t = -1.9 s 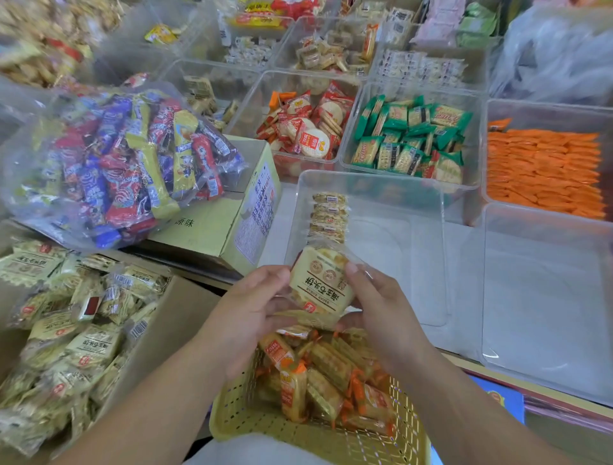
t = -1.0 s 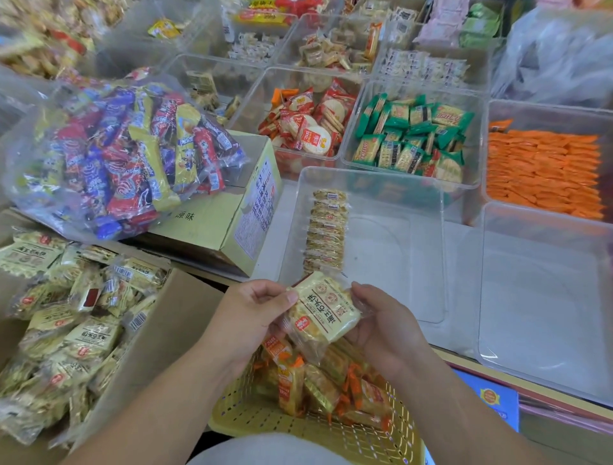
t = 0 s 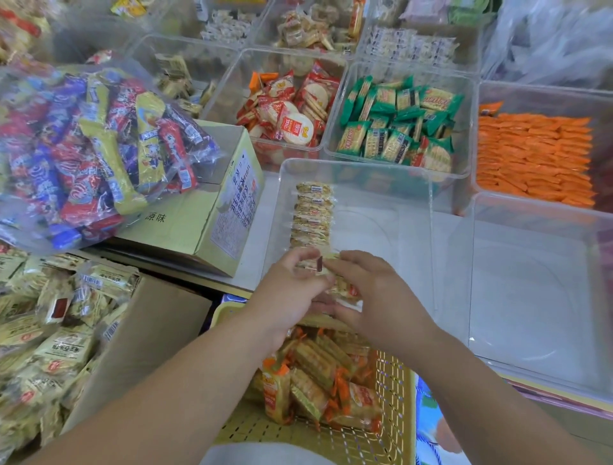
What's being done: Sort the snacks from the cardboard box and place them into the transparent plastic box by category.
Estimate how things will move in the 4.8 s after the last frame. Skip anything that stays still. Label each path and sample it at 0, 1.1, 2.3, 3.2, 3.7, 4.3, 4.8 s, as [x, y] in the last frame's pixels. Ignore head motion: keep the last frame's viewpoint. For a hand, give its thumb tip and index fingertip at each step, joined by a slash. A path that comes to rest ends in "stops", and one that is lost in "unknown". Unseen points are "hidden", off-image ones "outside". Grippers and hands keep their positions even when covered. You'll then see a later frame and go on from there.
beige wrapped cracker packet: [333, 278] [341, 302] hidden hidden hidden hidden hidden
beige wrapped cracker packet: hidden hidden [52, 401] [52, 401] [39, 417] outside [15, 389]
beige wrapped cracker packet: hidden hidden [16, 397] outside outside outside outside
left hand: [333, 276]/[325, 252] [297, 290]/[265, 255] [3, 394]/outside outside/[17, 352] outside outside outside
right hand: [327, 304]/[325, 261] [338, 297]/[334, 288] [10, 429]/[62, 385] [29, 423]/[74, 389] outside/[20, 415] outside outside

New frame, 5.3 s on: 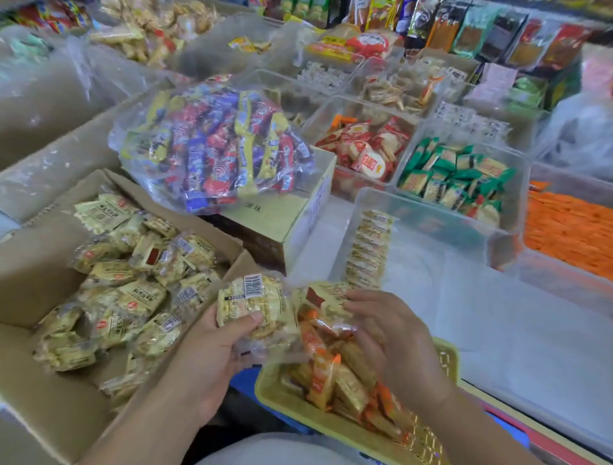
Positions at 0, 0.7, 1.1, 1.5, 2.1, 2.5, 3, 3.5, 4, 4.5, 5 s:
beige wrapped cracker packet: [329, 303] [393, 318] [393, 317] hidden hidden hidden hidden [393, 318] stops
beige wrapped cracker packet: [261, 318] [319, 304] [323, 311] [338, 317] [386, 290] [357, 294] [363, 294] [412, 287] [389, 306] stops
beige wrapped cracker packet: [254, 307] [318, 290] [322, 297] [335, 333] [333, 335] [342, 335] [356, 331] [338, 309] [332, 314] [364, 285] [388, 295]
left hand: [261, 318]/[250, 295] [324, 296]/[313, 279] [327, 302]/[321, 285] [347, 311]/[346, 293] [342, 306]/[330, 289] [349, 291]/[336, 278] [360, 278]/[357, 285] [325, 288]/[332, 281] [319, 297]/[326, 284] [340, 295]/[361, 274] [365, 298]/[400, 272]
right hand: [356, 322]/[346, 304] [397, 311]/[392, 304] [391, 310]/[391, 297] [358, 354]/[345, 274] [414, 275]/[380, 277] [371, 298]/[371, 280] [382, 317]/[374, 288] [427, 288]/[417, 279] [398, 302]/[387, 291] [406, 277]/[389, 272] [402, 312]/[387, 280]

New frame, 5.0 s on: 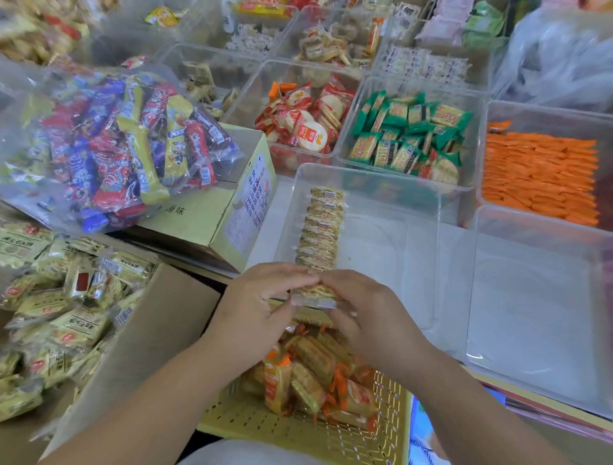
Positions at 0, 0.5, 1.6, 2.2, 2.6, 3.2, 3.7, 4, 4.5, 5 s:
beige wrapped cracker packet: [312, 292] [353, 273] [347, 274] hidden hidden hidden hidden hidden hidden hidden
beige wrapped cracker packet: hidden [75, 329] [75, 329] [75, 329] [75, 329] [75, 329] [91, 324] [51, 337] outside [156, 326]
beige wrapped cracker packet: hidden hidden hidden hidden [33, 306] [45, 300] [46, 303] [4, 313] outside [30, 326]
beige wrapped cracker packet: hidden hidden hidden hidden hidden hidden hidden hidden outside [85, 395]
left hand: [291, 299]/[317, 266] [313, 295]/[268, 252] [300, 297]/[274, 251] [42, 349]/[34, 323] [52, 315]/[30, 295] [71, 324]/[64, 296] [86, 325]/[80, 307] [38, 339]/[37, 312] outside [103, 347]/[85, 336]
right hand: [331, 309]/[311, 275] [360, 275]/[356, 263] [342, 274]/[356, 259] [75, 351]/[101, 320] [19, 373]/[72, 354] [38, 365]/[84, 356] [34, 368]/[82, 360] [34, 370]/[81, 363] outside [165, 373]/[142, 335]

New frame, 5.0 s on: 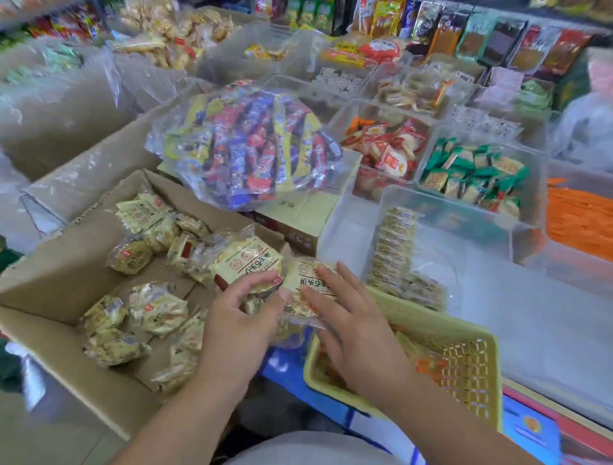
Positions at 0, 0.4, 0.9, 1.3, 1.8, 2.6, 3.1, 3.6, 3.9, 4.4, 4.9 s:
beige wrapped cracker packet: [311, 286] [455, 276] [434, 268] [427, 275] [434, 270] [443, 269] stops
beige wrapped cracker packet: [244, 262] [351, 266] [390, 258] [381, 259] [385, 263] [438, 263] [453, 262] [427, 267] [421, 271] [427, 266] [444, 263]
beige wrapped cracker packet: [278, 324] [398, 309] [429, 290] [419, 292] [413, 301] [454, 285] [448, 279] [398, 275] [390, 276] [403, 264] [450, 257]
left hand: [288, 290]/[285, 276] [360, 286]/[368, 278] [379, 278]/[384, 243] [382, 282]/[343, 242] [381, 280]/[356, 254] [440, 254]/[420, 253] [425, 271]/[426, 250] [373, 276]/[358, 250] [365, 277]/[351, 252] [372, 266]/[368, 252] [390, 236]/[409, 273]
right hand: [318, 325]/[306, 289] [455, 287]/[442, 266] [444, 266]/[433, 264] [435, 273]/[421, 270] [441, 277]/[430, 260] [438, 312]/[427, 253] [455, 270]/[447, 255] [430, 261]/[423, 255] [421, 266]/[415, 257] [425, 270]/[427, 249] [442, 264]/[437, 268]

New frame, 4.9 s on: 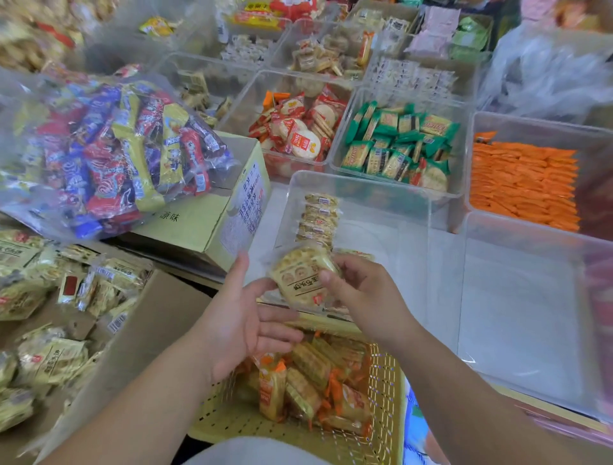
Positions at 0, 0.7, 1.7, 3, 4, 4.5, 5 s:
beige wrapped cracker packet: [304, 274] [311, 279] [370, 199] [333, 252] hidden hidden hidden
bunch of beige cracker packets: hidden hidden hidden hidden [1, 417] [30, 396] [56, 431]
left hand: [251, 251]/[295, 284] [274, 269]/[275, 268] [294, 271]/[269, 244] [173, 343]/[164, 309] [7, 421]/[12, 394] outside/[56, 352] [55, 444]/[81, 395]
right hand: [319, 273]/[320, 276] [325, 290]/[335, 258] [395, 210]/[391, 216] [274, 296]/[275, 279] [33, 392]/[81, 371] [42, 388]/[82, 370] [44, 388]/[81, 371]

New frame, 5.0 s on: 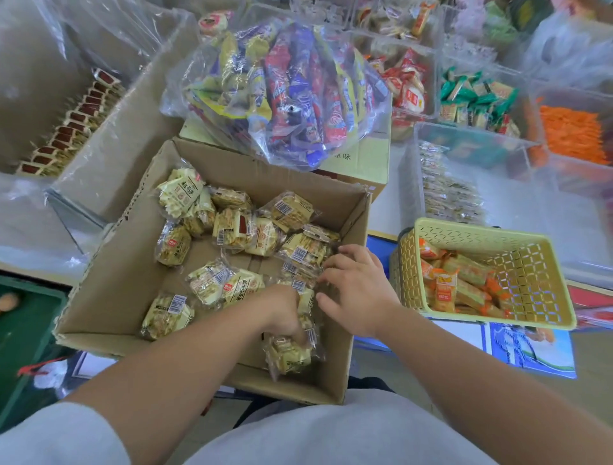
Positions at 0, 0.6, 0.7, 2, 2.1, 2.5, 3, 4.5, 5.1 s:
beige wrapped cracker packet: hidden [289, 292] [288, 289] [321, 248] [359, 249] [455, 226] [527, 209] [455, 179] [453, 183]
bunch of beige cracker packets: [290, 340] [273, 309] [273, 306] [280, 274] [317, 276] [413, 249] [472, 232] [457, 195] [456, 195]
left hand: [306, 346]/[290, 315] [288, 305]/[282, 269] [290, 297]/[268, 263] [282, 274]/[287, 259] [331, 280]/[321, 262] [409, 243]/[416, 237] [487, 212]/[460, 217] [473, 174]/[431, 187] [484, 170]/[418, 188]
right hand: [318, 290]/[319, 284] [318, 289]/[319, 282] [319, 290]/[319, 284] [356, 225]/[328, 244] [373, 215]/[339, 226] [461, 219]/[464, 205] [546, 225]/[531, 215] [467, 177]/[462, 183] [460, 175]/[444, 175]

